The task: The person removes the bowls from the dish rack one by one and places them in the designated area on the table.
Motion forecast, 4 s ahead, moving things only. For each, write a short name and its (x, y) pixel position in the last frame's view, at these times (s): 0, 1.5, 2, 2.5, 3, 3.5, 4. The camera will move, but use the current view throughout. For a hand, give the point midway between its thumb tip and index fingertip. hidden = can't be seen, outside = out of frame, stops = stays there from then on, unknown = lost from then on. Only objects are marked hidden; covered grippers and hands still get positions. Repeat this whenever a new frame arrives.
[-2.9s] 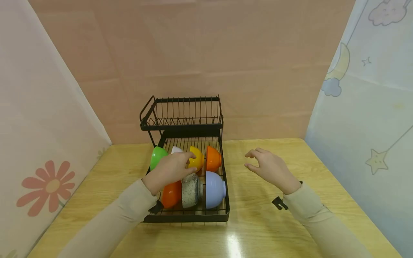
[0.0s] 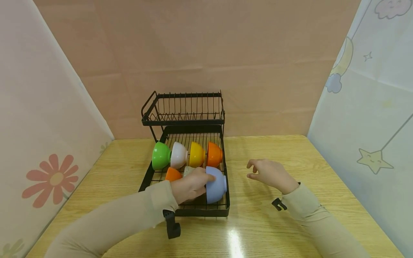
light blue bowl: (216, 185) (226, 154) (225, 160) (224, 157) stops
left hand: (215, 176) (222, 173) (221, 177) (220, 174) stops
right hand: (252, 175) (252, 175) (251, 176) (252, 173) (240, 153) (232, 173) (233, 175)

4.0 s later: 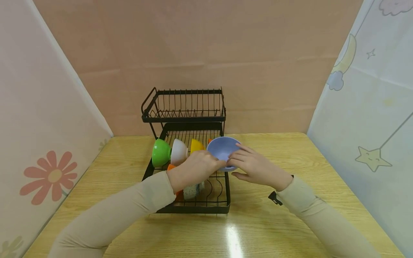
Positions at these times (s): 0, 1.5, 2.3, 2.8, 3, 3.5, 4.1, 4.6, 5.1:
light blue bowl: (225, 153) (230, 151) (231, 154) (231, 154) (234, 152) (251, 138) (257, 138) (256, 141) (255, 142)
left hand: (223, 170) (229, 166) (203, 160) (202, 166) stops
right hand: (233, 173) (238, 170) (240, 171) (241, 172) (244, 169) (256, 152) (257, 145) (256, 148) (255, 150)

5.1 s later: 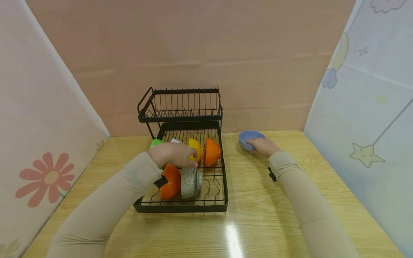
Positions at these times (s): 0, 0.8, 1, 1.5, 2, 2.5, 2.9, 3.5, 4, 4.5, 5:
speckled gray ceramic bowl: (190, 183) (190, 183) (190, 183) (190, 183) (190, 183) (190, 183) (190, 183) (190, 180) (192, 180) (203, 167) (214, 149)
left hand: (200, 165) (200, 165) (201, 165) (203, 165) (202, 166) (190, 158) (191, 167) (189, 165) (191, 166) (203, 151) (215, 159)
right hand: (252, 148) (255, 154) (253, 146) (250, 151) (246, 171) stops

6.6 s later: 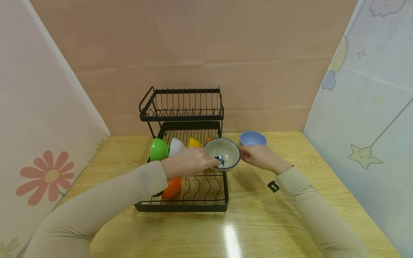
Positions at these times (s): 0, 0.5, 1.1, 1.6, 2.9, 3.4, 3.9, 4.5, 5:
speckled gray ceramic bowl: (222, 154) (222, 149) (220, 148) (220, 148) (222, 148) (225, 149) (228, 149) (229, 149) (231, 147)
left hand: (217, 169) (216, 162) (216, 160) (217, 160) (216, 159) (217, 157) (204, 150) (205, 156) (202, 158)
right hand: (244, 158) (234, 153) (227, 166) (227, 166) (230, 165) (231, 165) (235, 164) stops

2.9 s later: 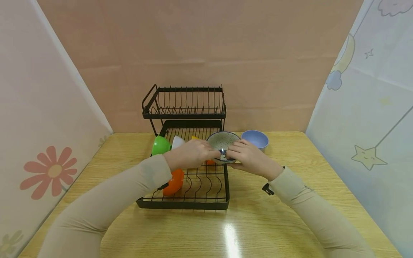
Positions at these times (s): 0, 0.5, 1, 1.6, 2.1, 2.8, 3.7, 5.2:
speckled gray ceramic bowl: (224, 147) (226, 148) (230, 148) (231, 148) (233, 146) (254, 132) (255, 137) (256, 137)
left hand: (218, 158) (218, 156) (206, 149) (207, 155) (203, 157) stops
right hand: (232, 164) (233, 164) (237, 164) (238, 164) (240, 163) (259, 143) (259, 143) (258, 146)

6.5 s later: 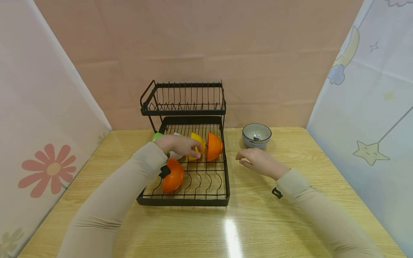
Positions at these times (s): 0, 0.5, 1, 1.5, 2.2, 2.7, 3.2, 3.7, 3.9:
large orange bowl: (173, 176) (173, 176) (173, 176) (173, 176) (172, 176) (174, 175) (194, 139) (217, 140) (220, 145)
left hand: (204, 156) (198, 149) (176, 153) (176, 162) (178, 166) (178, 161) (202, 135) (216, 160) (216, 165)

